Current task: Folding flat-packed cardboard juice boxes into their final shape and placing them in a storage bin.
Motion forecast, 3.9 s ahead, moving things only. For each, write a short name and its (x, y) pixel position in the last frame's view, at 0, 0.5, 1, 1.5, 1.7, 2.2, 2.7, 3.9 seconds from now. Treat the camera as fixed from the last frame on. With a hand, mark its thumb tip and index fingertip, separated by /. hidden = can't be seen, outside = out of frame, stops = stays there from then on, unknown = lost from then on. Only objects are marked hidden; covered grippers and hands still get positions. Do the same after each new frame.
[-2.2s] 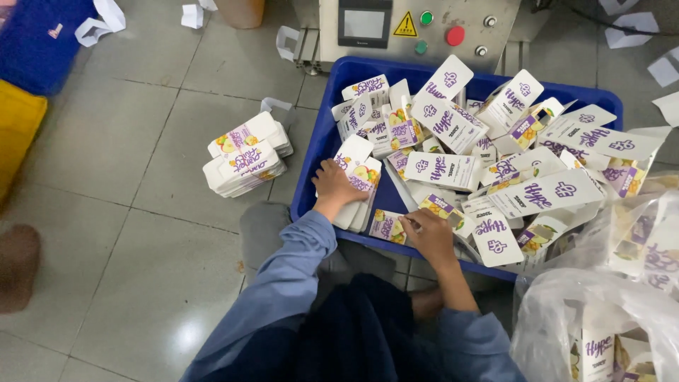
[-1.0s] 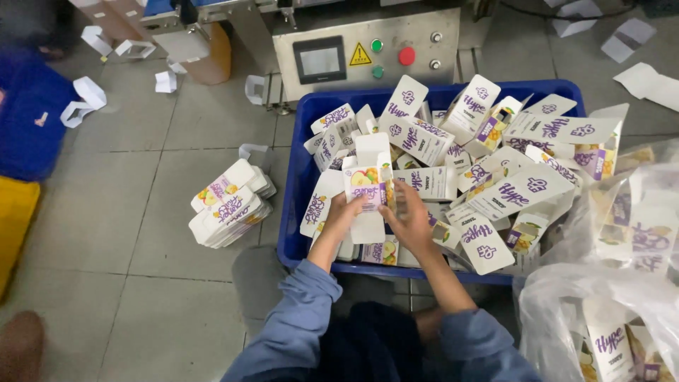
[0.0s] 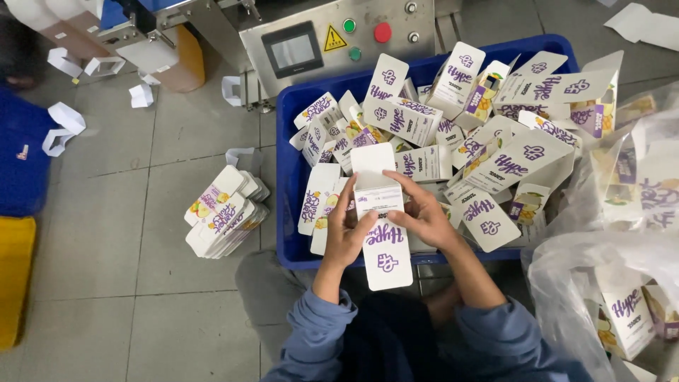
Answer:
white and purple Hype juice carton: (380, 214) (385, 232) (375, 221) (367, 224) (368, 225) (377, 226) (372, 229) (382, 232)
left hand: (375, 212)/(355, 176) (370, 218)/(371, 223) (401, 241)/(355, 188) (387, 244)/(338, 191) (384, 242)/(331, 189) (391, 248)/(342, 187) (390, 244)/(334, 184) (400, 254)/(353, 184)
right hand: (389, 215)/(385, 173) (390, 211)/(388, 210) (385, 211)/(392, 201) (374, 224)/(377, 212) (380, 217)/(378, 203) (387, 207)/(381, 193) (389, 206)/(371, 195) (372, 228)/(363, 208)

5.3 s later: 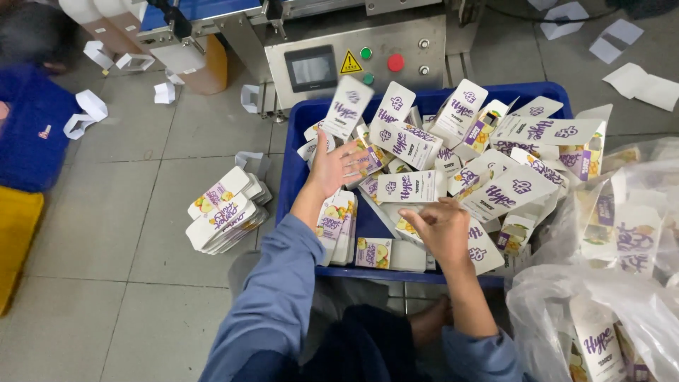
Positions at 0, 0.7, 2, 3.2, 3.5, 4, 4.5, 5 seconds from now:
white and purple Hype juice carton: (335, 223) (299, 207) (353, 198) (332, 205) (352, 227) (360, 229) (365, 240) (360, 245)
left hand: (317, 127)/(356, 142) (322, 206)/(309, 198) (369, 204)/(363, 205) (366, 219)/(346, 192) (374, 229)/(359, 197) (372, 235)/(363, 202) (373, 239)/(363, 226) (364, 240)/(359, 229)
right hand: (400, 211)/(417, 221) (364, 232)/(365, 220) (380, 218)/(398, 180) (368, 239)/(364, 206) (370, 235)/(383, 184) (383, 228)/(382, 210) (392, 222)/(390, 229) (385, 227)/(390, 240)

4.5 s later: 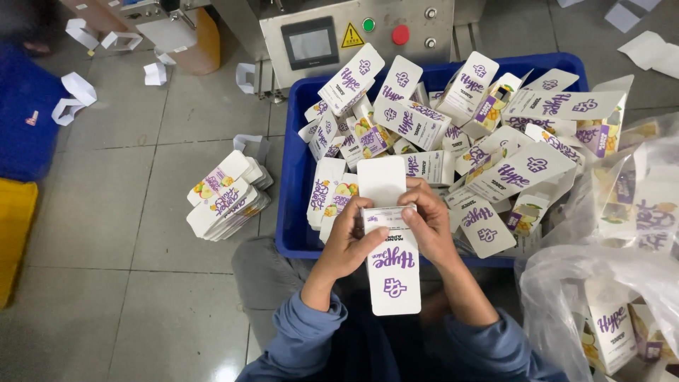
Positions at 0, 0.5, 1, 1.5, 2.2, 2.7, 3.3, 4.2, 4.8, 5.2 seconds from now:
white and purple Hype juice carton: (388, 231) (383, 236) (379, 239) (378, 237) (378, 221) (384, 222) (378, 223) (385, 229) (385, 235) (380, 230)
left hand: (386, 227)/(375, 213) (376, 228)/(370, 217) (371, 227)/(367, 221) (371, 225)/(367, 217) (396, 237)/(361, 182) (394, 242)/(370, 183) (391, 242)/(364, 180) (393, 250)/(379, 189) (395, 254)/(378, 191) (398, 252)/(367, 184)
right hand: (405, 208)/(402, 216) (397, 214)/(402, 227) (394, 220)/(401, 220) (393, 217)/(402, 217) (390, 217)/(390, 205) (392, 207)/(392, 188) (394, 206)/(381, 190) (394, 214)/(385, 194) (412, 214)/(385, 193) (408, 214)/(378, 190)

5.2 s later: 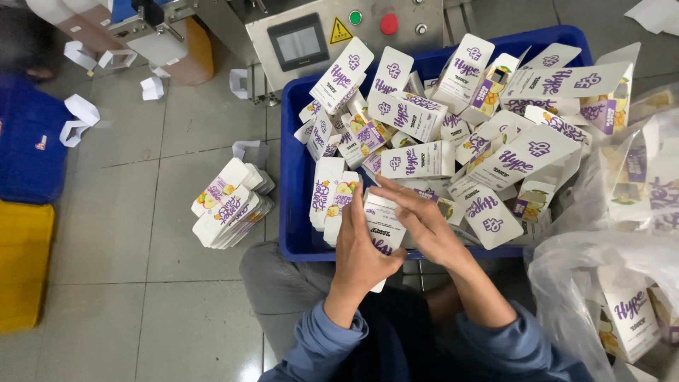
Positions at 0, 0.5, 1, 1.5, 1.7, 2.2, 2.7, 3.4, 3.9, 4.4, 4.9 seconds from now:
white and purple Hype juice carton: (383, 227) (378, 224) (375, 219) (456, 170) (450, 158) stops
white and purple Hype juice carton: (334, 195) (334, 195) (334, 195) (334, 195) (334, 195) (330, 188) (326, 179) (338, 186) (355, 199) (385, 208) (388, 221)
left hand: (398, 250)/(361, 184) (398, 241)/(358, 183) (391, 236)/(356, 189) (324, 200)/(296, 182) (336, 197)/(309, 191) (356, 202)/(312, 187) (323, 182)/(314, 172) (362, 196)/(346, 189) (344, 193)/(341, 177) (391, 223)/(357, 168) (391, 226)/(374, 203)
right hand: (404, 211)/(372, 189) (384, 210)/(379, 192) (381, 217)/(376, 191) (491, 163)/(542, 127) (489, 178)/(488, 181) (373, 220)/(372, 216) (374, 199)/(373, 183) (400, 197)/(395, 176) (411, 197)/(385, 168) (388, 215)/(412, 152) (392, 211)/(398, 198)

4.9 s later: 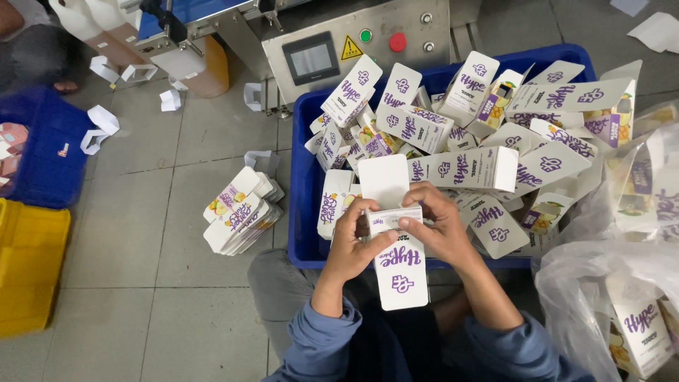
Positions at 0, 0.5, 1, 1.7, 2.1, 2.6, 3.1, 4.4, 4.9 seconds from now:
white and purple Hype juice carton: (395, 229) (389, 243) (395, 254) (385, 235) (391, 221) (397, 225) (396, 225) (389, 228) (379, 229)
left hand: (397, 234)/(380, 211) (371, 220)/(375, 218) (372, 226)/(376, 230) (406, 246)/(354, 187) (403, 244)/(376, 190) (404, 249)/(379, 192) (402, 252)/(381, 195) (392, 259)/(371, 197) (392, 256)/(361, 192)
right hand: (399, 220)/(405, 207) (416, 218)/(405, 217) (419, 224)/(416, 237) (404, 216)/(418, 208) (405, 214)/(411, 210) (406, 208)/(400, 190) (412, 204)/(402, 189) (380, 221)/(381, 193) (388, 213)/(388, 181)

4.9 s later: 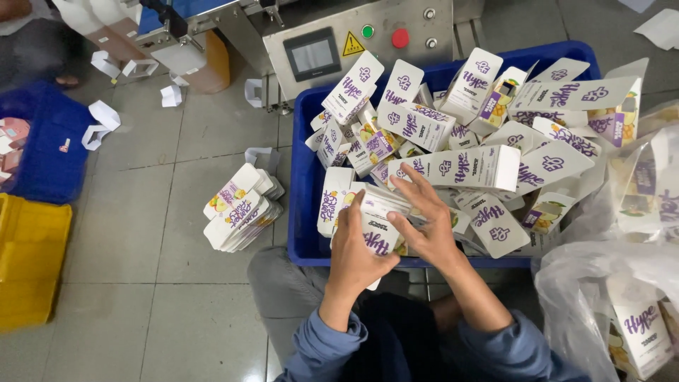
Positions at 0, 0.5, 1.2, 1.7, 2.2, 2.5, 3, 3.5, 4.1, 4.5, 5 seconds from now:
white and purple Hype juice carton: (380, 226) (377, 237) (479, 130) stops
white and purple Hype juice carton: (341, 203) (341, 203) (346, 203) (347, 199) (366, 196) (362, 194) (407, 174) (388, 198) (404, 223) (412, 214) (399, 191)
left hand: (393, 253)/(363, 188) (394, 255)/(354, 192) (359, 213)/(321, 193) (345, 195)/(341, 193) (384, 205)/(370, 180) (378, 190)/(363, 190) (348, 197)/(364, 199) (399, 226)/(355, 164) (401, 220)/(390, 204) (394, 199)/(397, 202) (420, 223)/(376, 171)
right hand: (390, 209)/(390, 177) (396, 211)/(395, 180) (365, 238)/(358, 216) (382, 210)/(388, 192) (390, 211)/(381, 193) (404, 201)/(397, 178) (404, 196)/(416, 172) (409, 207)/(418, 157) (410, 204)/(417, 214) (410, 197)/(411, 183) (397, 199)/(411, 198)

